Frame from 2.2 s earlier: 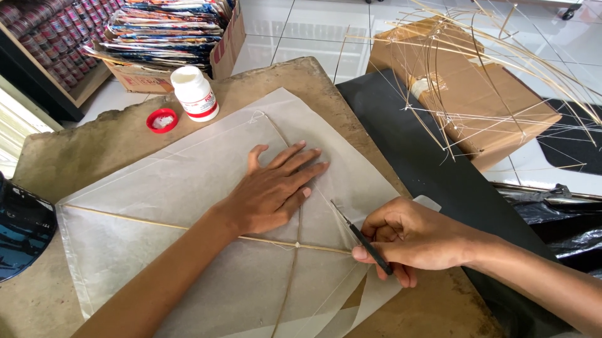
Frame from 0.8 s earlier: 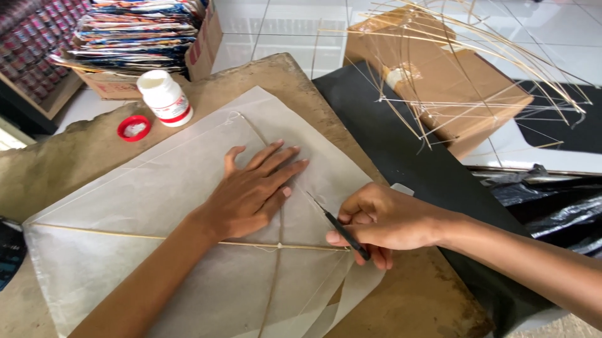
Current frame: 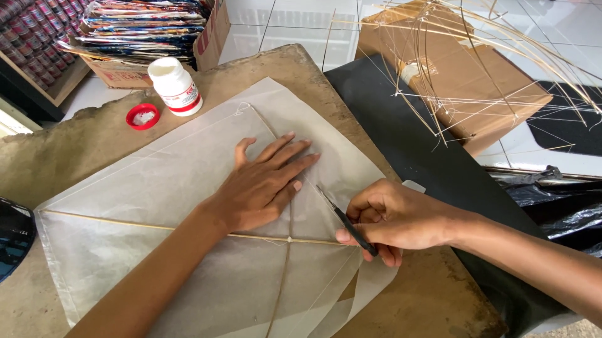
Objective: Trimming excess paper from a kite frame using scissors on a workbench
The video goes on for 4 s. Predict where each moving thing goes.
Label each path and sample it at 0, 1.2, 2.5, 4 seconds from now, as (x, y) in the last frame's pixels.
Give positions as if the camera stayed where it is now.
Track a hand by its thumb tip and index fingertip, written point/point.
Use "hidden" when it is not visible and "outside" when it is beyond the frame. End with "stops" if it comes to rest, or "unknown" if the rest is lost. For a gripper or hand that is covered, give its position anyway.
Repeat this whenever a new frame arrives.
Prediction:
small black-handled scissors: (350, 224) (370, 229) (352, 222) (348, 220)
right hand: (337, 239)/(355, 247) (360, 239)/(391, 252) (339, 232)/(367, 242) (342, 234)/(355, 242)

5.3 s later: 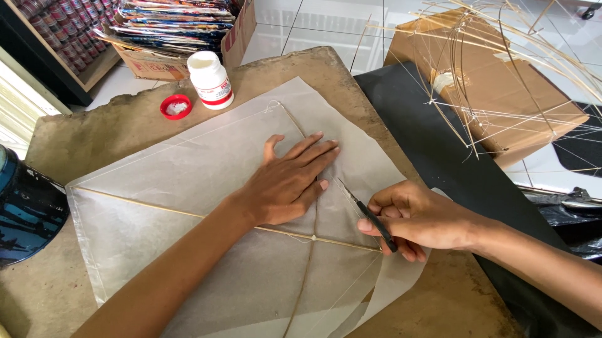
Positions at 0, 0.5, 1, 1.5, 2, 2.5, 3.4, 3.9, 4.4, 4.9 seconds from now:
small black-handled scissors: (370, 217) (367, 211) (364, 209) (364, 206) (361, 203) (360, 201) (360, 202) (361, 200) (360, 198) (358, 193)
left hand: (323, 181)/(338, 154) (324, 181)/(338, 155) (324, 182)/(336, 156) (324, 183)/(336, 156) (324, 183)/(337, 155) (323, 183)/(337, 154) (308, 170)/(308, 142) (320, 182)/(305, 135) stops
right hand: (362, 228)/(374, 238) (357, 220)/(369, 233) (355, 220)/(368, 231) (354, 215)/(367, 227) (352, 214)/(365, 225) (352, 209)/(364, 220) (352, 210)/(362, 221) (350, 209)/(361, 220) (350, 210)/(363, 220) (349, 200)/(362, 213)

